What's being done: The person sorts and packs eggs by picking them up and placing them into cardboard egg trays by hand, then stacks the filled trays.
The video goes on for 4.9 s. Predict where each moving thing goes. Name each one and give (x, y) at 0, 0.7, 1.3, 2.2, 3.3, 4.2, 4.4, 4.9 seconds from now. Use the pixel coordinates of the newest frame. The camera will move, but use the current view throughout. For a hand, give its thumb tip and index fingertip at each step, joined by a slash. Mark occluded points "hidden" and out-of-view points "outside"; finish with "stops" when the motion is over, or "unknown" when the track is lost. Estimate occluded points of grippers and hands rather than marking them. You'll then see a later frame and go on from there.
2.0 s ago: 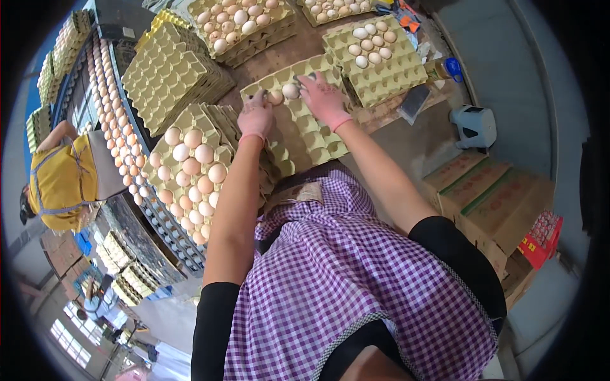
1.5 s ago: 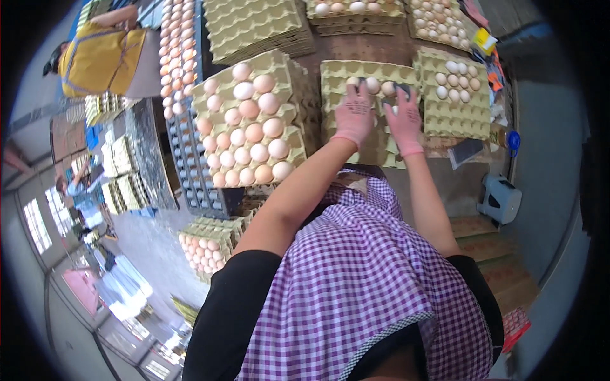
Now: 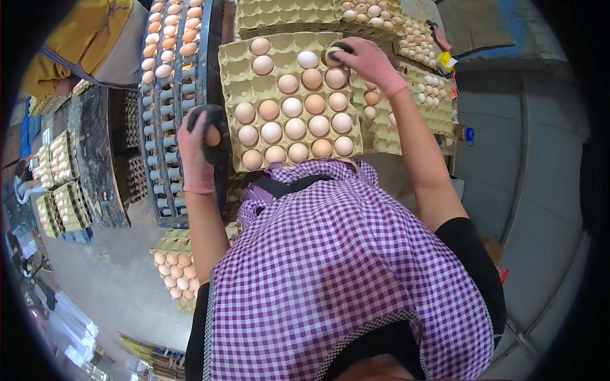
pair of pale eggs: (335, 57) (348, 74) (378, 123) (395, 112) stops
handful of brown and pale eggs: (212, 135) (230, 106) (356, 115) (370, 119) stops
handful of pale eggs: hidden hidden hidden (288, 83) (280, 86) (253, 74) (247, 82) (173, 146)
handful of white and brown eggs: (310, 70) (310, 70) (310, 70) (310, 70) (307, 76) (298, 63) (246, 47) (163, 120)
left hand: (208, 118)/(213, 109) (240, 115)/(233, 98) (368, 136)/(364, 128) (310, 109)/(308, 82) (290, 114)/(288, 92) (277, 87)/(271, 81) (243, 97)/(224, 87) (179, 147)/(164, 150)
right hand: (339, 52)/(339, 48) (355, 81)/(353, 60) (376, 136)/(383, 125) (350, 108)/(348, 86) (314, 70)/(311, 60) (308, 74)/(295, 55) (258, 63)/(243, 40) (167, 117)/(160, 102)

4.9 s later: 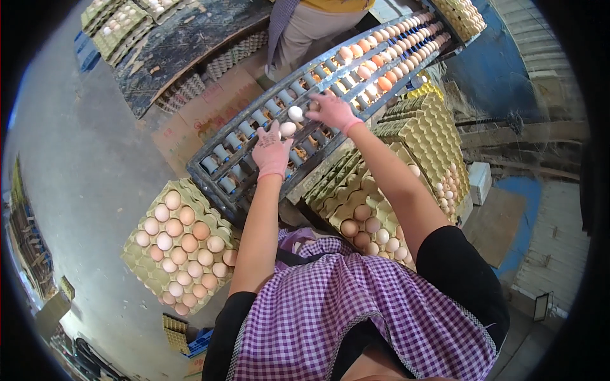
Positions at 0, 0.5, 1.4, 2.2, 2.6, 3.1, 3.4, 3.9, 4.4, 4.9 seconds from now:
handful of pale eggs: (284, 131) (298, 123) stops
handful of white and brown eggs: (305, 110) (331, 101) (331, 101) (331, 101) (331, 101) (331, 101) (331, 101) hidden hidden hidden
handful of white and pale eggs: hidden (367, 213) (365, 198) (336, 173) (296, 155) (313, 162) stops
handful of brown eggs: hidden (412, 174) (435, 222) (388, 188) (317, 133) (341, 135) stops
handful of cream eggs: hidden hidden hidden hidden hidden (351, 224) (348, 217) (388, 231) (372, 230) (341, 205)
handful of pinkish eggs: hidden hidden hidden hidden hidden (396, 238) (388, 233) (398, 243) (404, 252) (401, 260)
left hand: (290, 140)/(274, 124) (355, 155)/(348, 130) (369, 207)/(371, 193) (335, 176)/(322, 162) (296, 163)/(287, 152) (338, 226)/(349, 208) (345, 216)/(349, 200) (386, 238)/(393, 228) (362, 241)/(371, 233) (338, 214)/(333, 193)
right hand: (309, 112)/(313, 94) (407, 139)/(417, 124) (441, 216)/(438, 201) (391, 201)/(394, 178) (319, 141)/(315, 117) (399, 213)/(408, 194) (379, 234)/(386, 221) (392, 247)/(400, 235) (385, 265)/(393, 248) (400, 270)/(404, 253)

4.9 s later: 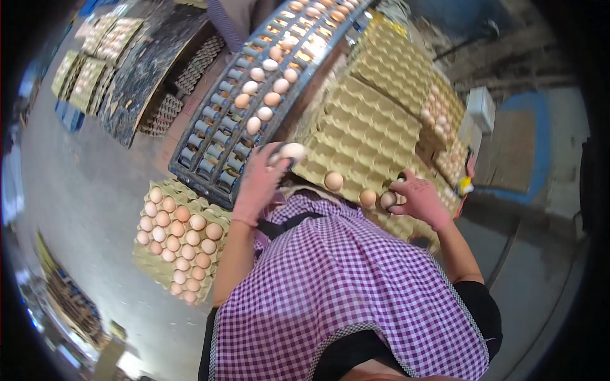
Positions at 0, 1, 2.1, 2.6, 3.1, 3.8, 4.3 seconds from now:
cardboard egg tray: (357, 143) (357, 143) (357, 143) (357, 143) (372, 128) (376, 78) hidden
handful of cream eggs: (291, 153) (211, 95) hidden hidden (241, 83) stops
handful of pinkish eggs: (391, 198) (281, 54) hidden hidden hidden hidden hidden
beige egg: (368, 198) (368, 198) (427, 203) (420, 200) stops
left hand: (286, 162)/(279, 145) (225, 103)/(206, 93) (412, 198)/(409, 187) (332, 146)/(314, 124) (337, 116)/(335, 99) (287, 138)/(282, 126) (277, 208)/(278, 200)
right hand: (394, 210)/(393, 190) (279, 64)/(280, 43) (422, 204)/(430, 201) (409, 178)/(419, 169) (370, 195)/(379, 157) (389, 96)/(390, 83) (371, 231)/(368, 226)

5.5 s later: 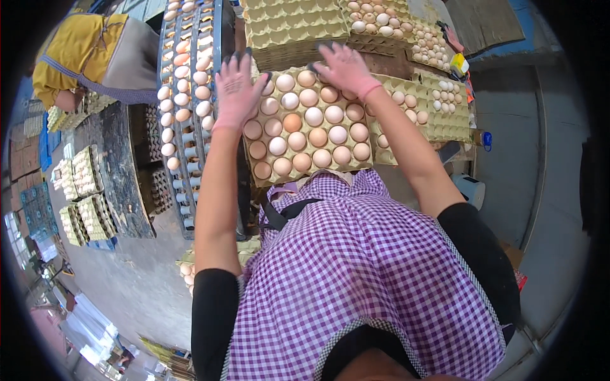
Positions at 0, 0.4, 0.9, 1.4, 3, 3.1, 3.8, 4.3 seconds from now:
pair of pale eggs: (248, 90) (261, 88) (229, 125) (222, 171) hidden hidden hidden hidden
handful of pale eggs: (338, 76) (334, 64) (253, 98) (217, 148) hidden hidden hidden hidden
pale pink egg: hidden hidden hidden hidden (266, 111) (266, 111) (232, 78) (253, 104)
tan egg: hidden hidden hidden hidden (288, 108) (288, 108) (326, 61) (275, 101)
left hand: (263, 73)/(247, 57) (264, 91)/(255, 81) (237, 128)/(216, 122) (232, 167)/(214, 172) (225, 188)/(209, 190) (216, 182)/(202, 186) (219, 84)/(227, 71) (251, 112)/(245, 93)
right hand: (317, 67)/(324, 48) (327, 77)/(324, 62) (259, 109)/(237, 87) (226, 165)/(218, 159) (419, 23)/(411, 22) (418, 26)/(413, 24) (330, 55)/(323, 49) (272, 105)/(273, 86)

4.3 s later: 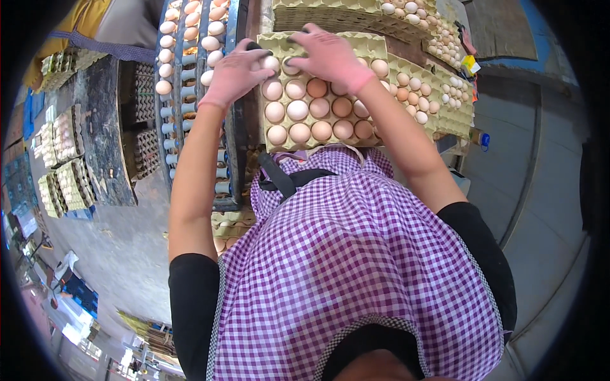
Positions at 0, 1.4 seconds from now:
pale pink egg: (267, 65) (323, 67)
tan egg: (294, 65) (330, 130)
left hand: (269, 71)/(265, 50) (335, 78)/(330, 55)
right hand: (297, 67)/(300, 48) (351, 139)/(358, 123)

